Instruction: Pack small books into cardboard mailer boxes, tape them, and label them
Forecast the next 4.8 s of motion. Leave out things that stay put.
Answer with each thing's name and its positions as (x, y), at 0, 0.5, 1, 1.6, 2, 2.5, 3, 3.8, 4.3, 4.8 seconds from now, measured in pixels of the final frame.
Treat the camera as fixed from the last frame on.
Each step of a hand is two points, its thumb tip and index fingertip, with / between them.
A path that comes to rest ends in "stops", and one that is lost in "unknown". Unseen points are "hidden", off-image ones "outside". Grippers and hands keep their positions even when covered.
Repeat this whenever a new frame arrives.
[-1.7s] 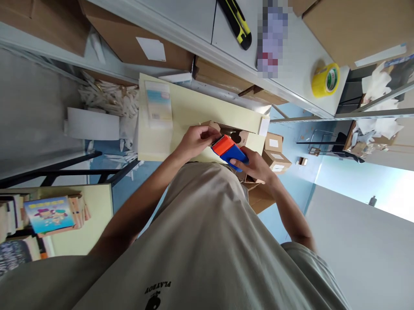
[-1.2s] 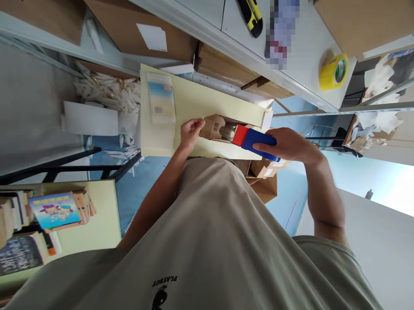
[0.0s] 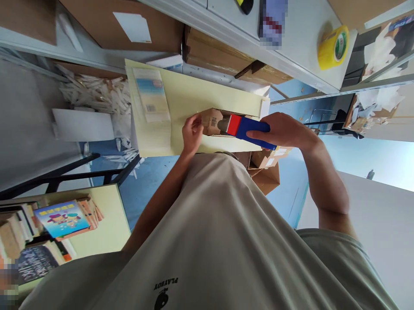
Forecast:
blue and orange tape dispenser: (247, 129) (242, 132) (240, 135) (245, 136) (236, 131) (258, 135) (258, 135) (249, 132) (253, 131) (270, 133)
small cardboard mailer box: (223, 122) (223, 125) (229, 125) (232, 124) (232, 123) (234, 129) (236, 130) (236, 129) (230, 128) (230, 128)
left hand: (206, 121)/(201, 115) (221, 132)/(213, 106) (221, 137)/(226, 119) (226, 138)/(230, 122) (223, 133)/(228, 121) (226, 135)/(224, 126) (228, 138)/(224, 127) (224, 122)/(217, 119) (215, 120)/(207, 119) (214, 120)/(208, 118)
right hand: (242, 135)/(259, 140) (237, 139)/(254, 140) (236, 142)/(252, 143) (242, 140)/(257, 143) (234, 133)/(251, 137) (254, 137)/(270, 143) (255, 138)/(266, 140) (250, 137)/(254, 133) (256, 136)/(257, 136) (273, 136)/(276, 135)

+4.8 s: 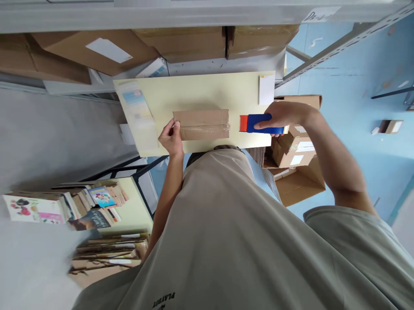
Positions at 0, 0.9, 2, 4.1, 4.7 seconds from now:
blue and orange tape dispenser: (259, 124) (253, 88) outside stops
small cardboard mailer box: (201, 125) (204, 127) (202, 124) (195, 116) (194, 111)
left hand: (176, 118)/(175, 117) (192, 104)/(186, 90) (192, 127)/(182, 123) (170, 121)/(171, 120) (169, 123)/(169, 122)
right hand: (250, 129)/(266, 126) (248, 97)/(259, 96) (213, 125)/(224, 121) (223, 118)/(225, 120) (227, 111)/(230, 121)

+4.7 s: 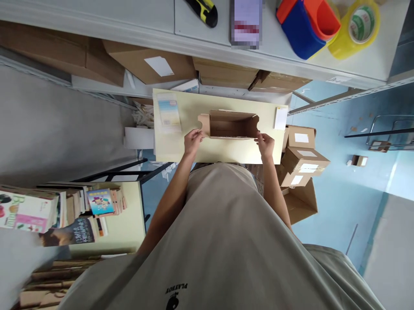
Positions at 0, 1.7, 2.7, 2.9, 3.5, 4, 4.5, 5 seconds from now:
small cardboard mailer box: (230, 125) (225, 121) (242, 128) (242, 128) (242, 128) (240, 126) (238, 125) (235, 126)
small plastic-wrapped book: (169, 115) (164, 109) (236, 121) (235, 127) (233, 134) (235, 128) stops
left hand: (203, 132)/(202, 131) (164, 112)/(166, 117) (227, 118)/(231, 118) (226, 122)/(229, 120) (220, 130)/(226, 125) (218, 138)/(214, 122) (220, 139)/(222, 137) (218, 129)/(210, 121)
right hand: (257, 129)/(255, 137) (215, 120)/(214, 120) (240, 121)/(234, 114) (244, 125)/(237, 119) (246, 131)/(238, 129) (246, 138)/(248, 130) (241, 138)/(244, 125) (243, 133)/(243, 123)

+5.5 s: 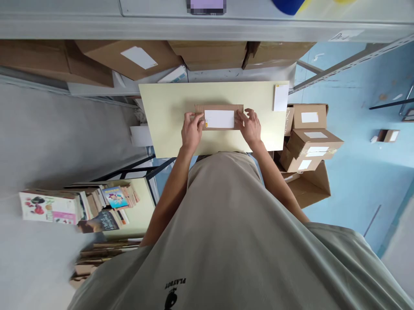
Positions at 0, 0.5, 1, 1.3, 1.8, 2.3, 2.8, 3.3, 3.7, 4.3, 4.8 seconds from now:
blue and orange tape dispenser: (289, 6) (289, 6) (289, 6) (289, 6) (289, 6) outside outside (226, 108) (212, 126) (200, 138) (201, 145)
left hand: (205, 119)/(204, 114) (200, 115)/(201, 112) (201, 117)/(201, 115) (201, 114)/(201, 115) (199, 115)/(200, 114) (216, 47)/(221, 35) (231, 77)/(242, 63) (217, 128)/(215, 126) (197, 133)/(195, 119) (168, 149)/(177, 138) (177, 136)/(183, 138)
right hand: (238, 118)/(236, 109) (239, 111)/(236, 111) (239, 113)/(235, 113) (238, 114)/(236, 112) (239, 112)/(236, 113) (267, 14)/outside outside (214, 124)/(221, 115) (203, 139)/(214, 130) (203, 153)/(209, 140) (191, 155)/(207, 148)

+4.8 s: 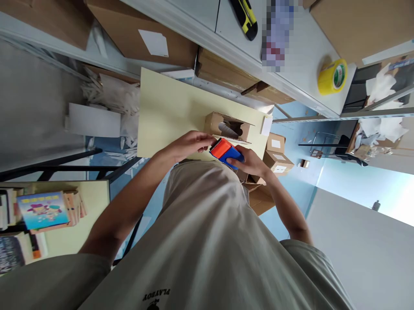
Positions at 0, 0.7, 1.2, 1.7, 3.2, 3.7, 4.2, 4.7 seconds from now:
blue and orange tape dispenser: (226, 152) (258, 150) (265, 133) (258, 135) (236, 136) (267, 141) (253, 141) (247, 141)
small cardboard mailer box: (228, 127) (228, 127) (228, 127) (228, 127) (231, 128) (236, 136) (235, 136) (232, 135)
left hand: (220, 142)/(214, 144) (213, 128)/(206, 134) (203, 118)/(197, 124) (213, 119)/(207, 127) (223, 135)/(225, 129) (222, 139)/(224, 130) (221, 133)/(221, 129) (218, 128)/(212, 130)
right hand: (225, 160)/(231, 156) (245, 155)/(259, 160) (252, 136)/(271, 144) (244, 134)/(265, 144) (226, 141)/(244, 141) (256, 145)/(271, 147) (250, 145)/(260, 146) (249, 146)/(255, 145)

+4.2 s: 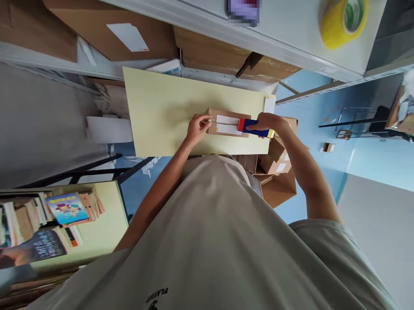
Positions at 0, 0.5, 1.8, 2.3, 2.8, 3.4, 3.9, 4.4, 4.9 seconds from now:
blue and orange tape dispenser: (254, 127) (254, 127) hidden (261, 126) (270, 92) (258, 118) (245, 131) (242, 162) (254, 181)
small cardboard mailer box: (228, 123) (226, 124) (227, 123) (240, 123) (249, 122) (225, 120) (211, 122) (216, 125) (216, 125)
left hand: (212, 122)/(212, 118) (210, 118)/(203, 120) (208, 119)/(205, 120) (230, 115)/(224, 106) (261, 103)/(261, 86) (213, 119)/(210, 120) (198, 135)/(187, 130) (233, 167)/(231, 160) (247, 192)/(245, 185)

